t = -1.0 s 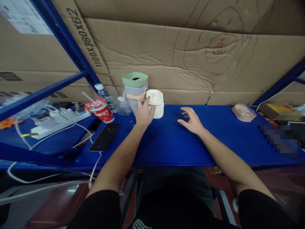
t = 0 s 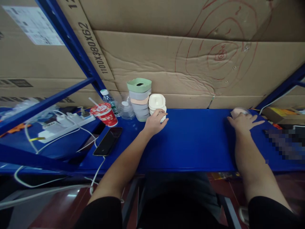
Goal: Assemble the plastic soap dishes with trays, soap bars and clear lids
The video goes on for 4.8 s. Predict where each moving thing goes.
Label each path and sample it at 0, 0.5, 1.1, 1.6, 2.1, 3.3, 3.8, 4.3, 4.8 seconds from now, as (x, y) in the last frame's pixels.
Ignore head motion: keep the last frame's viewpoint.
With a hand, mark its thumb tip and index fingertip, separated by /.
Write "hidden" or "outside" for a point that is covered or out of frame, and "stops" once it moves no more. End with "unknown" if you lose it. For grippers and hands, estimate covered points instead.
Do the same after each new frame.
pink soap dish: (239, 114) (197, 120) (181, 129) (181, 129) (181, 129) (178, 128) (176, 120) (150, 88) (138, 80)
clear lid with white sticker: (240, 112) (198, 118) (180, 118) (130, 86) (113, 91) (124, 103) stops
left hand: (167, 118)/(167, 114) (169, 121)/(169, 117) (171, 122)/(171, 114) (122, 101)/(123, 101) (116, 99)/(113, 97) (176, 137)/(175, 117) (173, 128)/(169, 113) (155, 99)/(136, 85) (148, 82)/(123, 72)
right hand: (228, 116)/(240, 114) (197, 122)/(197, 114) (185, 126)/(182, 115) (200, 113)/(192, 112) (189, 116)/(187, 116) (179, 136)/(178, 118) (181, 133)/(181, 114) (182, 131)/(178, 122) (182, 134)/(180, 130)

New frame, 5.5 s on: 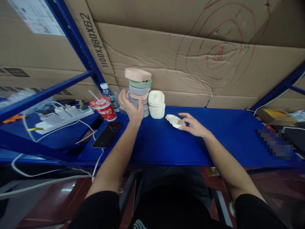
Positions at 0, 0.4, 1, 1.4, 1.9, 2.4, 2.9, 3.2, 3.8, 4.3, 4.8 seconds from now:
cream plastic tray: (175, 122) (161, 96) (157, 95) stops
left hand: (142, 99)/(125, 89) (148, 105)/(134, 96) (147, 106)/(134, 97) (162, 116)/(163, 115) (168, 128)/(168, 122) (168, 129)/(168, 123) (168, 129)/(168, 123) (168, 129)/(168, 123) (164, 117)/(164, 112) (158, 108)/(153, 97) (156, 107)/(155, 100)
right hand: (178, 128)/(179, 126) (160, 105)/(162, 103) (162, 102)/(166, 95) (180, 116)/(183, 111) (174, 127)/(175, 121) (174, 130)/(174, 123) stops

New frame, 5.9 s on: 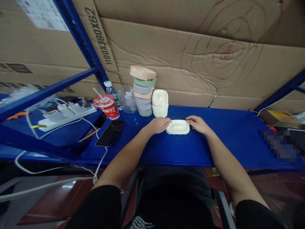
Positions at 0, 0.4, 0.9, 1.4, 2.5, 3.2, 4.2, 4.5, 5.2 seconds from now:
pink soap dish: (143, 73) (145, 74) (143, 63) (182, 117) (176, 128) stops
clear lid with white sticker: (128, 95) (128, 95) (128, 95) (128, 95) (128, 95) (128, 95) (125, 92) (119, 81) (180, 116)
left hand: (169, 123)/(171, 124) (151, 80)/(137, 68) (147, 74)/(132, 59) (178, 130)/(174, 117) (169, 136)/(169, 124) (149, 101)/(147, 105) (132, 100)/(129, 96) (128, 94)/(124, 91) (168, 116)/(166, 115)
right hand: (186, 121)/(185, 120) (182, 125)/(182, 122) (182, 125)/(183, 118) (190, 112)/(187, 114) (181, 126)/(182, 125) (179, 127)/(180, 122) (180, 127)/(180, 124) (180, 127)/(180, 124) (184, 122)/(191, 106)

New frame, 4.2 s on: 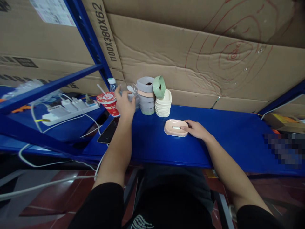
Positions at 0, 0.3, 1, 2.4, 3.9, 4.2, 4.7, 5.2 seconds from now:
pink soap dish: (176, 127) (176, 127) (176, 127) (178, 127) (210, 114) (223, 115) (230, 117) (230, 117)
clear lid with white sticker: (129, 89) (124, 78) (184, 115) (180, 124) (212, 113) (225, 113) (231, 114) (231, 114)
left hand: (135, 98)/(132, 94) (132, 91)/(128, 88) (172, 116)/(169, 115) (171, 119)/(167, 124) (171, 119)/(169, 118) (167, 111)/(166, 107) (165, 105)/(160, 97) (170, 104)/(165, 94)
right hand: (182, 127)/(182, 124) (182, 127)/(182, 124) (187, 122)/(195, 106) (183, 120)/(189, 132) (206, 119)/(213, 110) (204, 115)/(207, 109) (202, 114)/(210, 108) (175, 110)/(177, 100)

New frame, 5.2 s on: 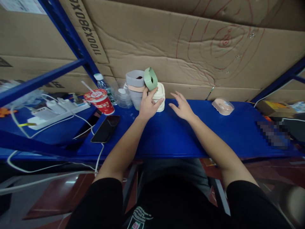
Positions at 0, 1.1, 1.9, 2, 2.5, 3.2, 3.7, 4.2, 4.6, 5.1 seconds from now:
cream plastic tray: (158, 91) (177, 88) (176, 123) (176, 123) (176, 123) (176, 123) hidden hidden hidden hidden
green soap dish: (151, 80) (155, 82) (177, 110) (178, 114) (178, 117) (174, 117) (170, 121) stops
left hand: (163, 98)/(157, 88) (156, 97)/(151, 86) (163, 114)/(170, 111) (162, 114)/(170, 112) (163, 115)/(171, 111) (161, 115)/(169, 110) (167, 118)/(168, 114) (141, 95)/(140, 93) (129, 99)/(128, 95) (123, 94)/(122, 89)
right hand: (169, 104)/(171, 94) (176, 101)/(175, 98) (189, 98)/(186, 103) (184, 102)/(183, 104) (184, 110)/(182, 105) (176, 113)/(176, 106) (172, 120)/(169, 111) (169, 121)/(168, 111) stops

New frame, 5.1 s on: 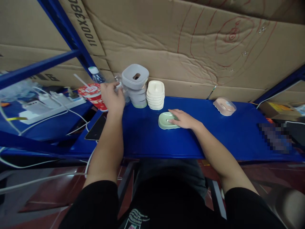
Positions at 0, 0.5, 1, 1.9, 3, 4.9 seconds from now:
green soap dish: (169, 120) (169, 120) (169, 120) (169, 120) (169, 118) (171, 111)
clear lid with white sticker: (119, 84) (132, 78) (175, 101) (171, 113) (170, 113) (172, 108)
left hand: (120, 89)/(118, 84) (134, 88)/(135, 81) (166, 110)/(161, 95) (166, 113)/(164, 109) (165, 107)/(166, 109) (167, 114)/(167, 108)
right hand: (168, 121)/(167, 110) (168, 120)/(168, 109) (185, 106)/(189, 91) (179, 109)/(185, 120) (171, 115)/(167, 110) (171, 120)/(170, 105)

